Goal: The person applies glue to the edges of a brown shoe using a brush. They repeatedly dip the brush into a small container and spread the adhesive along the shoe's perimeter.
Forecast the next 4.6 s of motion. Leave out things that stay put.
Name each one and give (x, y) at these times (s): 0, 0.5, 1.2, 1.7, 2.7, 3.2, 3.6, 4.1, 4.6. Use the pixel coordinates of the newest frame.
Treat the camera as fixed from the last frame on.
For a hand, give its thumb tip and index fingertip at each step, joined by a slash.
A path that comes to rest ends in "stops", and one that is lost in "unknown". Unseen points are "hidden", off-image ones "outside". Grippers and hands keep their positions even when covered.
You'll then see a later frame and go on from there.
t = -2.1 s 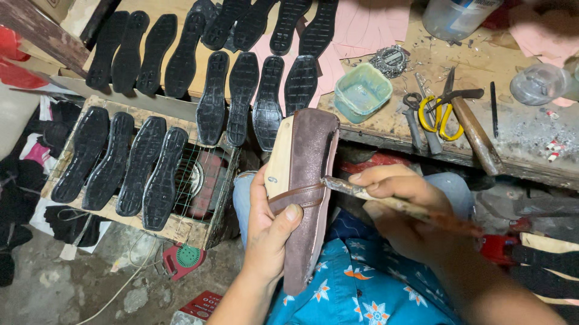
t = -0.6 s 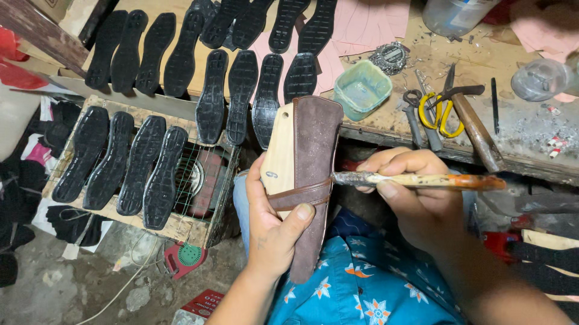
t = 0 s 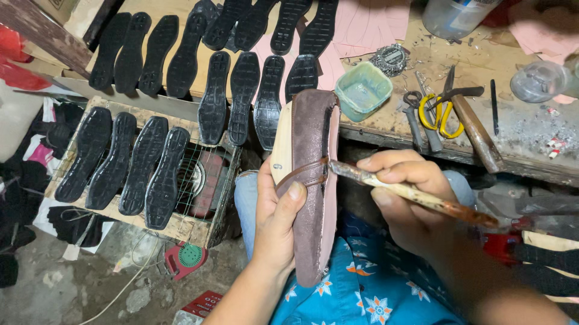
brown shoe on wooden last: (309, 181) (308, 181) (308, 178) (305, 175) (281, 196) (277, 191) (283, 180) (302, 167) (304, 170)
glue brush with orange-tipped handle: (412, 194) (393, 205) (408, 195) (398, 216) (371, 79) (381, 69) (405, 103) (390, 186) (407, 185)
left hand: (297, 185)/(289, 152) (295, 175)/(287, 149) (301, 180)/(285, 147) (298, 177)/(281, 147) (256, 186)/(281, 165) (238, 187)/(285, 170) (247, 182)/(286, 161) (284, 182)/(284, 141) (292, 193)/(282, 139)
right hand: (377, 194)/(384, 179) (363, 201)/(371, 186) (373, 197)/(380, 183) (366, 218)/(370, 202) (360, 87)/(366, 76) (370, 75)/(376, 66) (400, 95)/(396, 95) (374, 183)/(379, 169) (382, 190)/(392, 174)

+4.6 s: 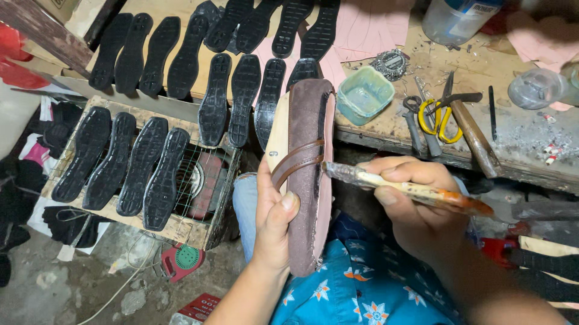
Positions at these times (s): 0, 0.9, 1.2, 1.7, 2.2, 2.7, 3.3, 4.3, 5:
glue brush with orange-tipped handle: (407, 190) (403, 209) (407, 195) (397, 213) (398, 212) (394, 214) (400, 225) (390, 218) (384, 237)
left hand: (292, 196)/(282, 142) (296, 193)/(282, 144) (299, 195)/(284, 143) (297, 189)/(278, 142) (294, 185)/(277, 142) (294, 184)/(278, 145) (286, 181)/(284, 147) (291, 176)/(284, 146) (286, 172)/(279, 146)
right hand: (382, 194)/(392, 178) (359, 211)/(367, 187) (361, 191)/(369, 169) (350, 206)/(357, 185) (352, 208)/(356, 186) (346, 207)/(352, 185) (351, 227)/(355, 205) (344, 213)/(346, 192) (342, 233)/(341, 209)

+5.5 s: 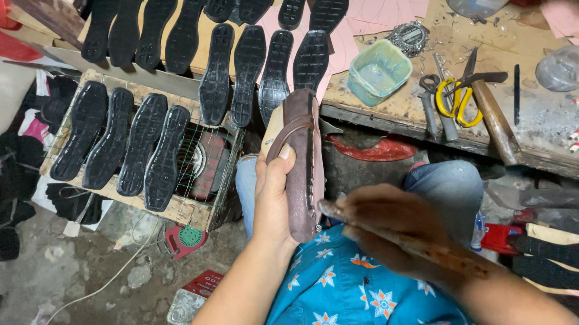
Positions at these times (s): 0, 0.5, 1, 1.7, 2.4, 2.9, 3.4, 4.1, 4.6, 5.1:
brown shoe on wooden last: (299, 164) (306, 168) (242, 224) (235, 205) (252, 213) (312, 169) (316, 171) (313, 170) (311, 171) (308, 171)
glue brush with orange-tipped handle: (401, 239) (400, 183) (396, 59) (394, 51) (423, 89) (428, 212) (427, 218) (422, 236) (419, 235) (411, 251)
left hand: (289, 151)/(291, 132) (286, 166)/(289, 134) (208, 209)/(247, 208) (199, 228)/(229, 201) (270, 240)/(236, 184) (331, 193)/(299, 149) (335, 192)/(306, 158) (336, 200)/(304, 152) (335, 202)/(302, 148) (336, 199)/(297, 144)
right hand: (348, 237)/(350, 216) (357, 187)/(359, 179) (388, 68)/(393, 57) (382, 68)/(385, 58) (423, 80)/(416, 85) (383, 213)/(393, 189) (379, 216)/(384, 193) (376, 238)/(379, 214) (374, 238)/(381, 216) (367, 248)/(369, 227)

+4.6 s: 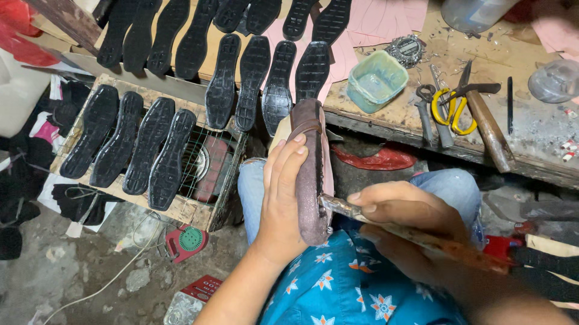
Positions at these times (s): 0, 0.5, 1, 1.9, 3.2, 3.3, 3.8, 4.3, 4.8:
brown shoe on wooden last: (310, 172) (307, 171) (303, 184) (306, 191) (303, 186) (305, 181) (320, 178) (311, 168) (314, 171)
glue brush with orange-tipped handle: (413, 234) (405, 250) (415, 212) (418, 115) (437, 65) (438, 81) (421, 205) (425, 235) (423, 214)
small green glue container: (376, 81) (376, 81) (376, 81) (374, 100) (381, 90) stops
left hand: (333, 203)/(302, 149) (333, 201)/(297, 145) (317, 207)/(288, 154) (314, 177)/(322, 169) (320, 216)/(296, 157) (325, 212)/(300, 150) (337, 203)/(310, 138) (334, 198)/(304, 143) (333, 202)/(308, 144)
right hand: (370, 237)/(375, 214) (363, 247)/(364, 225) (384, 205)/(391, 189) (399, 123)/(404, 109) (425, 66)/(434, 62) (432, 73)/(438, 70) (385, 212)/(405, 187) (390, 236)/(405, 213) (385, 213)/(401, 194)

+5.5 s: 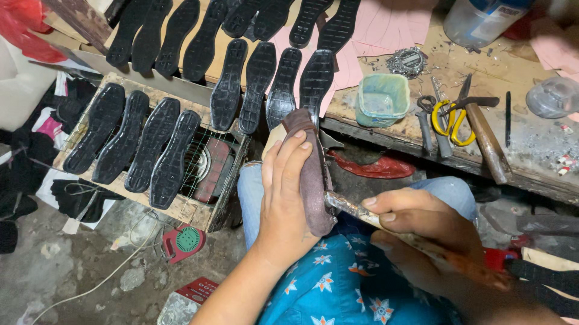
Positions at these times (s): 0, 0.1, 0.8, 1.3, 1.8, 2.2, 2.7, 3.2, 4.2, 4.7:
brown shoe on wooden last: (312, 173) (312, 174) (315, 178) (317, 182) (323, 190) stops
glue brush with orange-tipped handle: (414, 240) (414, 240) (417, 231) (412, 240) (423, 233) (416, 228) (420, 240) (417, 228) (409, 238) (406, 235)
left hand: (329, 206)/(305, 142) (329, 204)/(306, 142) (327, 213)/(308, 145) (327, 205)/(311, 145) (335, 219)/(316, 151) (335, 219)/(318, 153) (339, 218)/(326, 161) (341, 225)/(328, 162) (343, 224)/(336, 180) (345, 227)/(345, 200)
right hand: (375, 240)/(391, 220) (375, 242)/(391, 220) (379, 239)/(394, 218) (373, 240)/(387, 219) (383, 237)/(396, 214) (377, 233)/(388, 211) (380, 240)/(392, 226) (379, 230)/(389, 213) (374, 236)/(384, 222) (371, 233)/(379, 218)

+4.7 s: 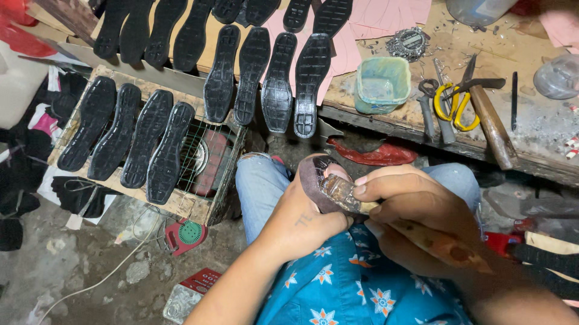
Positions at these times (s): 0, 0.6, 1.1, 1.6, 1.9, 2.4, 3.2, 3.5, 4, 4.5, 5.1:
brown shoe on wooden last: (325, 184) (324, 186) (318, 188) (285, 193) (263, 210) (275, 196) (327, 180) (324, 182) (324, 179) (325, 181) (324, 184)
glue brush with orange-tipped handle: (407, 227) (418, 217) (407, 193) (396, 73) (379, 76) (422, 58) (457, 125) (444, 155) (457, 149) (443, 153) (430, 178)
left hand: (344, 219)/(344, 191) (341, 217)/(342, 171) (334, 219)/(327, 157) (246, 171)/(260, 152) (228, 170)/(268, 162) (235, 168)/(270, 161) (328, 186)/(317, 129) (329, 192)/(313, 130) (330, 199)/(314, 134) (330, 196)/(313, 133) (327, 184)/(319, 128)
right hand: (371, 225)/(378, 211) (379, 220)/(388, 206) (392, 197)/(399, 185) (383, 82)/(390, 70) (369, 90)/(374, 78) (409, 66)/(414, 60) (429, 129)/(440, 109) (405, 152)/(423, 136) (414, 146)/(434, 128) (401, 153)/(416, 134) (394, 178)/(404, 158)

